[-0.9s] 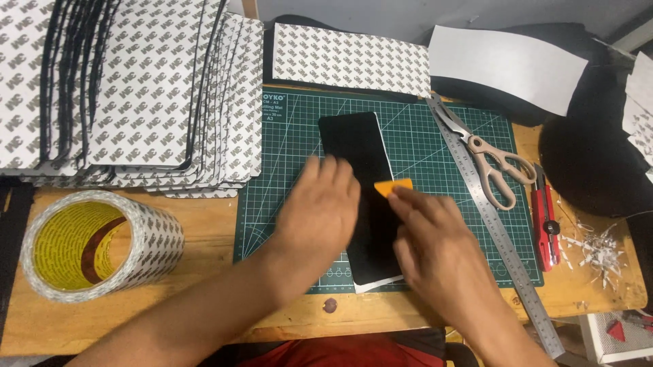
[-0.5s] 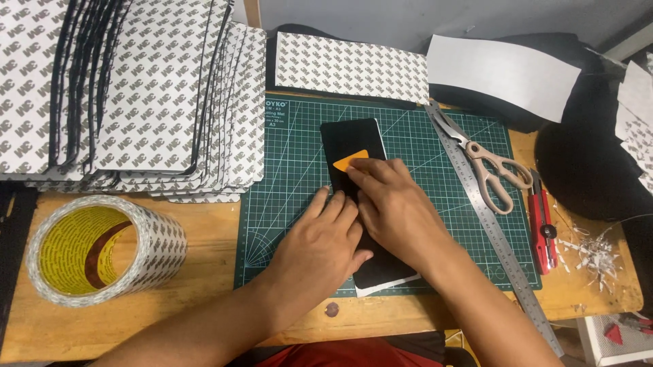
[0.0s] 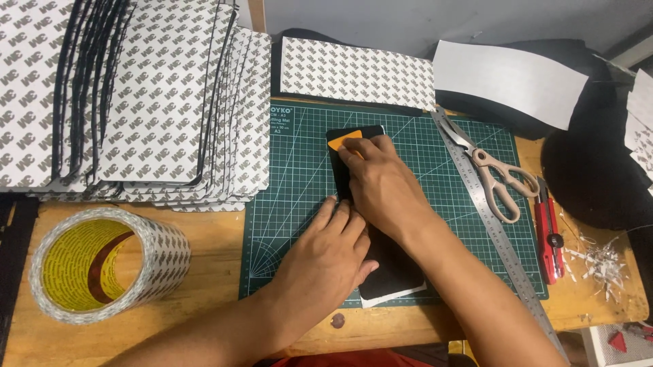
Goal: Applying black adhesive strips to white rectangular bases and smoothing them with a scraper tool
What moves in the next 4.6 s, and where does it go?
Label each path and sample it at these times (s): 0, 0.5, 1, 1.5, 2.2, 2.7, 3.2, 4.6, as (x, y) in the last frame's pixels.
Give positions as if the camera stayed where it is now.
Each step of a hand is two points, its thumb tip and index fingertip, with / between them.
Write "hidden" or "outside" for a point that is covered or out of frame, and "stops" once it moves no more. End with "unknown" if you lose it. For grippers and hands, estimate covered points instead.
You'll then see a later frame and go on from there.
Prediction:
black strip on white rectangular base: (371, 226) (375, 228) (375, 218) (372, 216) (360, 221) (370, 214) (370, 212) (362, 199)
orange plastic scraper: (346, 142) (342, 132) (370, 135) (381, 185) (368, 174) (371, 240) (384, 278) (378, 149)
left hand: (377, 264)/(359, 235) (377, 262)/(364, 224) (376, 263)/(363, 224) (378, 263)/(364, 222) (346, 176)/(362, 155) (369, 202)/(356, 166) (367, 198)/(355, 164) (357, 184)/(344, 154)
right hand: (359, 171)/(342, 147) (353, 161)/(339, 135) (372, 162)/(365, 139) (381, 217)/(370, 189) (377, 213)/(360, 195) (387, 284)/(363, 250) (396, 336)/(374, 298) (386, 178)/(372, 158)

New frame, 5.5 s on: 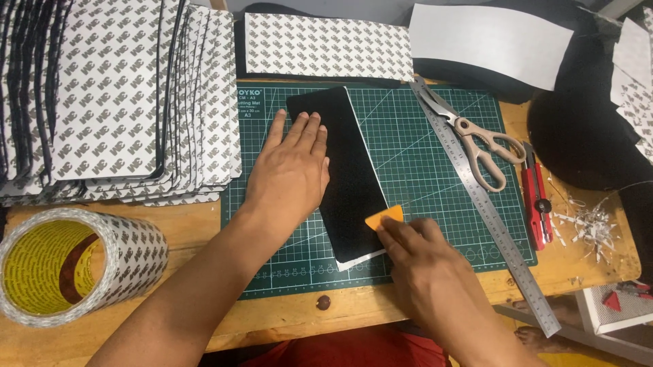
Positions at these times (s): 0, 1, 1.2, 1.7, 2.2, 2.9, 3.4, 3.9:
black strip on white rectangular base: (341, 176) (343, 177) (342, 178) (330, 193) (324, 207) stops
orange plastic scraper: (386, 218) (429, 198) (452, 181) (461, 179) (467, 180) (467, 176) (470, 183) (470, 183)
left hand: (330, 160)/(323, 128) (329, 160)/(321, 128) (329, 167)/(310, 144) (362, 231)/(359, 204) (378, 241)/(360, 203) (396, 236)/(398, 208) (399, 235)/(407, 207) (396, 242)/(402, 210)
right hand: (398, 257)/(380, 225) (439, 239)/(438, 221) (455, 210)/(454, 194) (463, 201)/(469, 186) (488, 203)/(485, 188) (477, 204)/(476, 194) (498, 222)/(511, 203) (512, 322)/(514, 265)

